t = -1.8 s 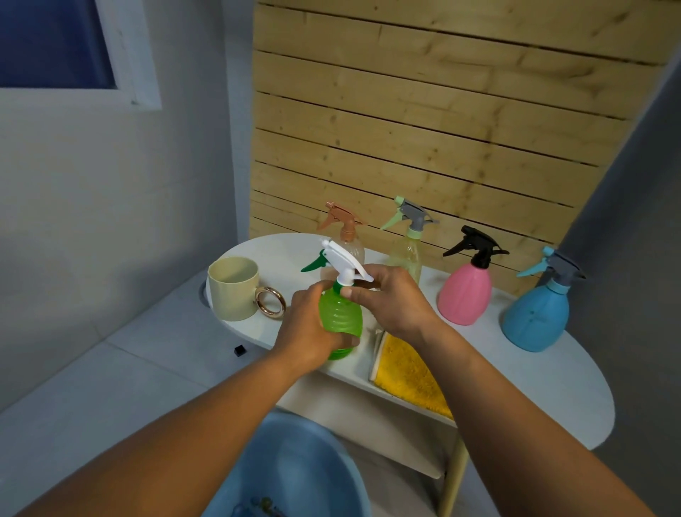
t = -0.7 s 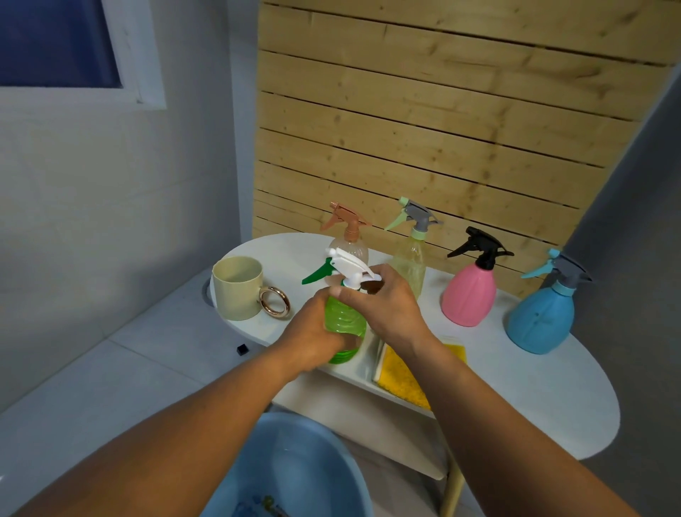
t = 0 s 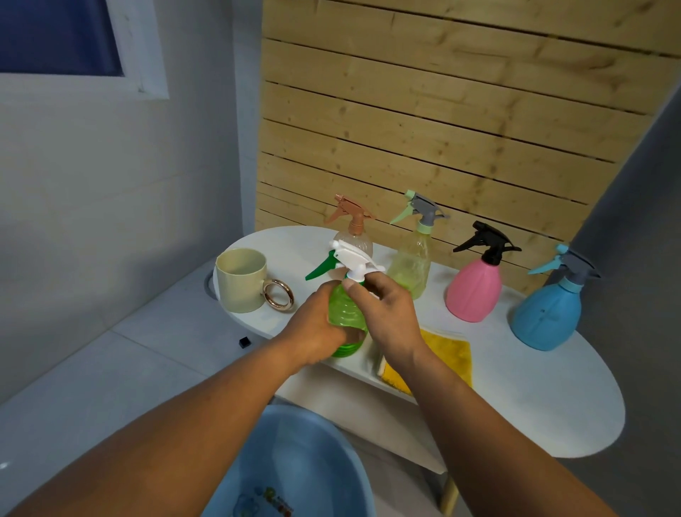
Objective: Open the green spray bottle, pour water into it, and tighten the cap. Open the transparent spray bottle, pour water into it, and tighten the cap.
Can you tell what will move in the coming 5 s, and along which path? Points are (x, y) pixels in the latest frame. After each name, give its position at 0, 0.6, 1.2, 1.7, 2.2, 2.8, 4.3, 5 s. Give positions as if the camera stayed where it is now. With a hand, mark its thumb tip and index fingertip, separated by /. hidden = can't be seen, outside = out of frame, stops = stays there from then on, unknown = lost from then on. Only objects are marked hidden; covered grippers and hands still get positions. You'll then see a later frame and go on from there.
green spray bottle: (346, 310) (343, 310) (348, 305) (349, 299) (295, 179) (293, 227) (292, 232) (293, 226)
transparent ribbed bottle: (358, 240) (358, 240) (358, 240) (358, 240) (358, 240) (358, 240) (334, 227) (291, 188)
orange spray head: (353, 211) (353, 211) (353, 211) (353, 211) (353, 211) (353, 211) (356, 203) (348, 138)
left hand: (366, 335)/(354, 286) (367, 333)/(357, 289) (373, 330)/(330, 289) (369, 324)/(340, 287) (307, 207)/(297, 171) (295, 243)/(293, 216) (307, 237)/(277, 222) (307, 265)/(297, 187)
right hand: (346, 284)/(348, 277) (331, 275)/(360, 271) (344, 280)/(350, 272) (354, 255)/(358, 254) (298, 121)/(307, 120) (292, 186)/(299, 182) (346, 202)/(357, 201) (332, 128)/(347, 143)

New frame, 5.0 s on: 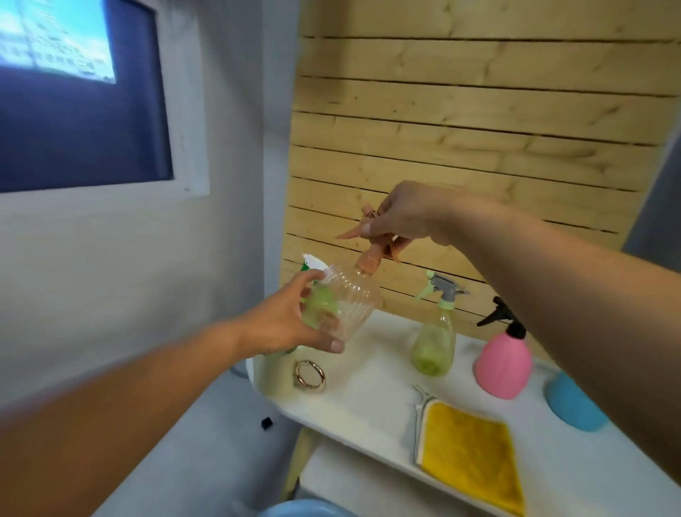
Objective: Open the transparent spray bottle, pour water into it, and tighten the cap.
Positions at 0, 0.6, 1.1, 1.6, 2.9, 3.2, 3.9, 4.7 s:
transparent ribbed bottle: (346, 302) (298, 438) (289, 493) (284, 503) (246, 462) (260, 461) (249, 464) outside
orange spray head: (375, 237) (374, 357) (370, 430) (368, 420) (417, 411) (409, 411) (403, 423) (392, 444)
cream mug with gold ring handle: (275, 359) (275, 359) (275, 359) (275, 359) (275, 359) (275, 359) (276, 361) (265, 479)
left hand: (343, 351)/(330, 276) (287, 455)/(278, 392) outside/(265, 441) (252, 455)/(277, 511) (231, 463)/(240, 461) (251, 496)/(267, 457) (266, 506)/(266, 438) outside
right hand: (361, 230)/(373, 240) (347, 391)/(352, 389) (344, 453)/(345, 463) (359, 472)/(351, 447) (413, 414)/(422, 436) (411, 409)/(422, 430) (303, 364)/(306, 377) (291, 452)/(306, 469)

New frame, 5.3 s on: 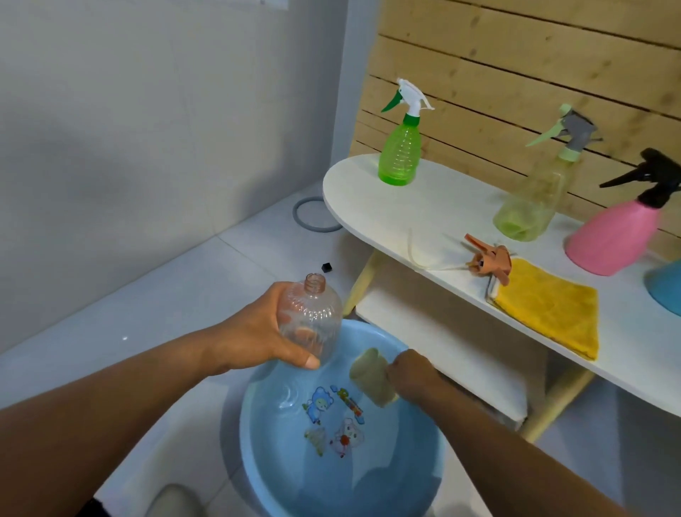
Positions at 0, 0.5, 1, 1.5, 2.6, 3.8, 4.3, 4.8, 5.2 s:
transparent ribbed bottle: (311, 320) (316, 316) (309, 313) (284, 316) (329, 340) (341, 343) (347, 341) (347, 336) (326, 328)
cream mug with gold ring handle: (373, 376) (367, 379) (347, 382) (359, 342) (361, 303) (371, 288) (372, 273) (361, 261) (374, 316)
left hand: (317, 367)/(311, 297) (319, 357)/(318, 296) (311, 354)/(307, 285) (286, 364)/(281, 285) (322, 387)/(330, 303) (335, 389)/(343, 305) (340, 388)/(346, 305) (343, 378)/(344, 299) (329, 369)/(322, 291)
right hand: (390, 366)/(395, 382) (377, 394)/(376, 391) (370, 381)/(375, 392) (393, 327)/(418, 338) (410, 272)/(436, 288) (423, 266)/(443, 276) (420, 271)/(443, 281) (415, 270)/(434, 289) (414, 286)/(439, 299)

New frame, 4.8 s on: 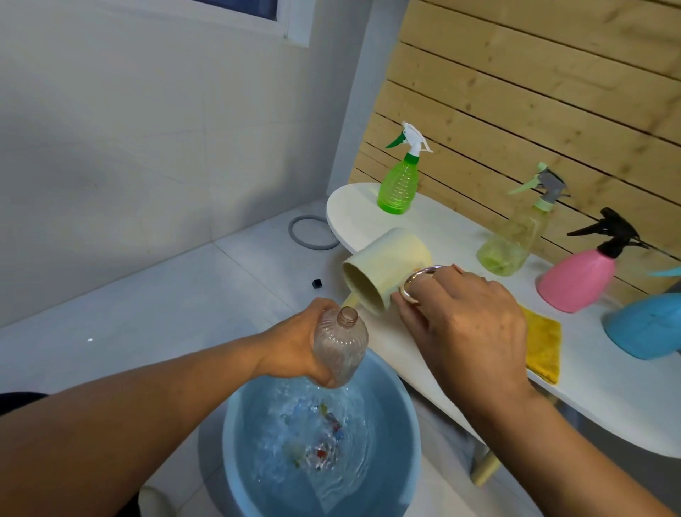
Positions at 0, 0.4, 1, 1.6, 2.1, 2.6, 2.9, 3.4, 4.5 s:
transparent ribbed bottle: (340, 344) (322, 336) (321, 338) (318, 339) (306, 338) (304, 342) (318, 350) (328, 348) (342, 349)
cream mug with gold ring handle: (385, 270) (384, 317) (354, 377) (347, 404) (339, 401) (369, 345) (378, 311) (377, 307) (392, 294)
left hand: (334, 383)/(341, 310) (322, 374)/(321, 302) (318, 376)/(320, 304) (317, 375)/(318, 306) (303, 375)/(307, 305) (296, 381)/(306, 313) (314, 394)/(321, 318) (324, 390)/(330, 316) (337, 392)/(341, 319)
right hand: (412, 287)/(427, 305) (408, 302)/(428, 316) (363, 356)/(377, 368) (361, 406)/(355, 404) (351, 392)/(363, 407) (390, 333)/(413, 345) (404, 295)/(430, 316) (403, 287)/(425, 305) (415, 287)/(433, 295)

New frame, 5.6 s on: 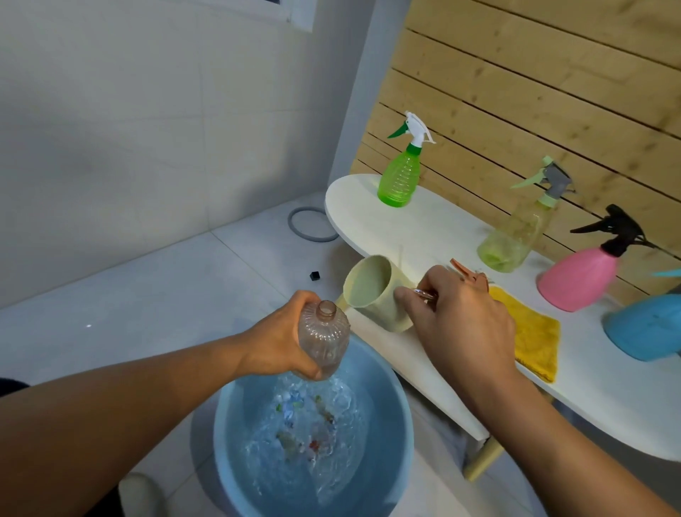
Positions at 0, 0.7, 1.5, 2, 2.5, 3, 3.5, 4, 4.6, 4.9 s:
transparent ribbed bottle: (323, 337) (305, 336) (301, 330) (291, 324) (312, 341) (319, 338) (327, 337) stops
cream mug with gold ring handle: (380, 292) (349, 363) (327, 398) (345, 351) (360, 304) (365, 294) (373, 293) (377, 288) (373, 275) (372, 278)
left hand: (321, 376)/(324, 307) (304, 375)/(308, 301) (302, 369)/(305, 300) (295, 365)/(292, 295) (312, 384)/(315, 310) (320, 380)/(323, 307) (329, 383)/(330, 307) (330, 385)/(334, 310) (337, 379)/(336, 307) (337, 380)/(336, 307)
right hand: (402, 285)/(424, 299) (363, 341)/(376, 356) (346, 389)/(342, 395) (364, 341)/(385, 355) (392, 290)/(407, 306) (392, 285)/(409, 297) (398, 282)/(415, 293) (400, 286)/(414, 294) (404, 295)/(414, 308) (396, 297)/(412, 313)

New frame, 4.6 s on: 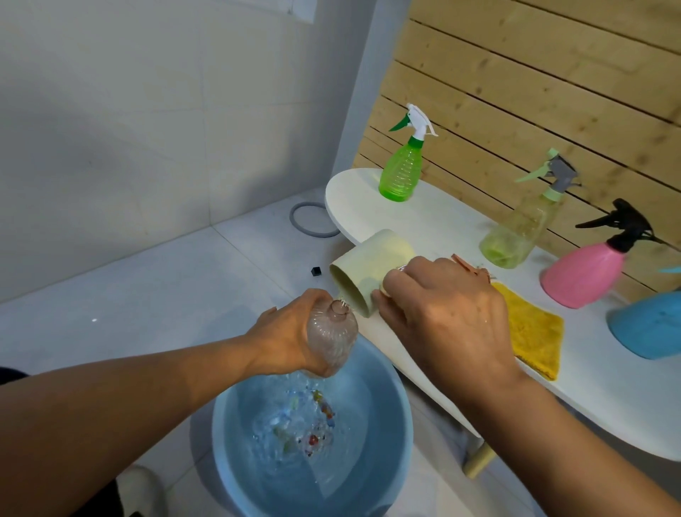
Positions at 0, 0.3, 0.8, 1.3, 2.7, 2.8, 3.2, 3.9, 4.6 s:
transparent ribbed bottle: (332, 335) (330, 334) (306, 331) (308, 331) (304, 332) (309, 334) (317, 336) (324, 333) (333, 333)
cream mug with gold ring handle: (370, 270) (369, 272) (356, 329) (338, 389) (367, 310) (367, 302) (365, 297) (368, 287) (381, 275)
left hand: (335, 375)/(335, 303) (334, 375)/(334, 302) (312, 373)/(307, 298) (310, 368)/(311, 298) (309, 377)/(306, 302) (313, 379)/(310, 305) (320, 381)/(319, 306) (326, 377)/(326, 304) (338, 378)/(335, 304)
right hand: (402, 290)/(412, 303) (394, 292)/(409, 309) (376, 312)/(387, 321) (356, 380)/(352, 380) (402, 295)/(416, 313) (403, 287)/(416, 305) (395, 283)/(407, 295) (398, 273)/(407, 283) (403, 278)/(413, 287)

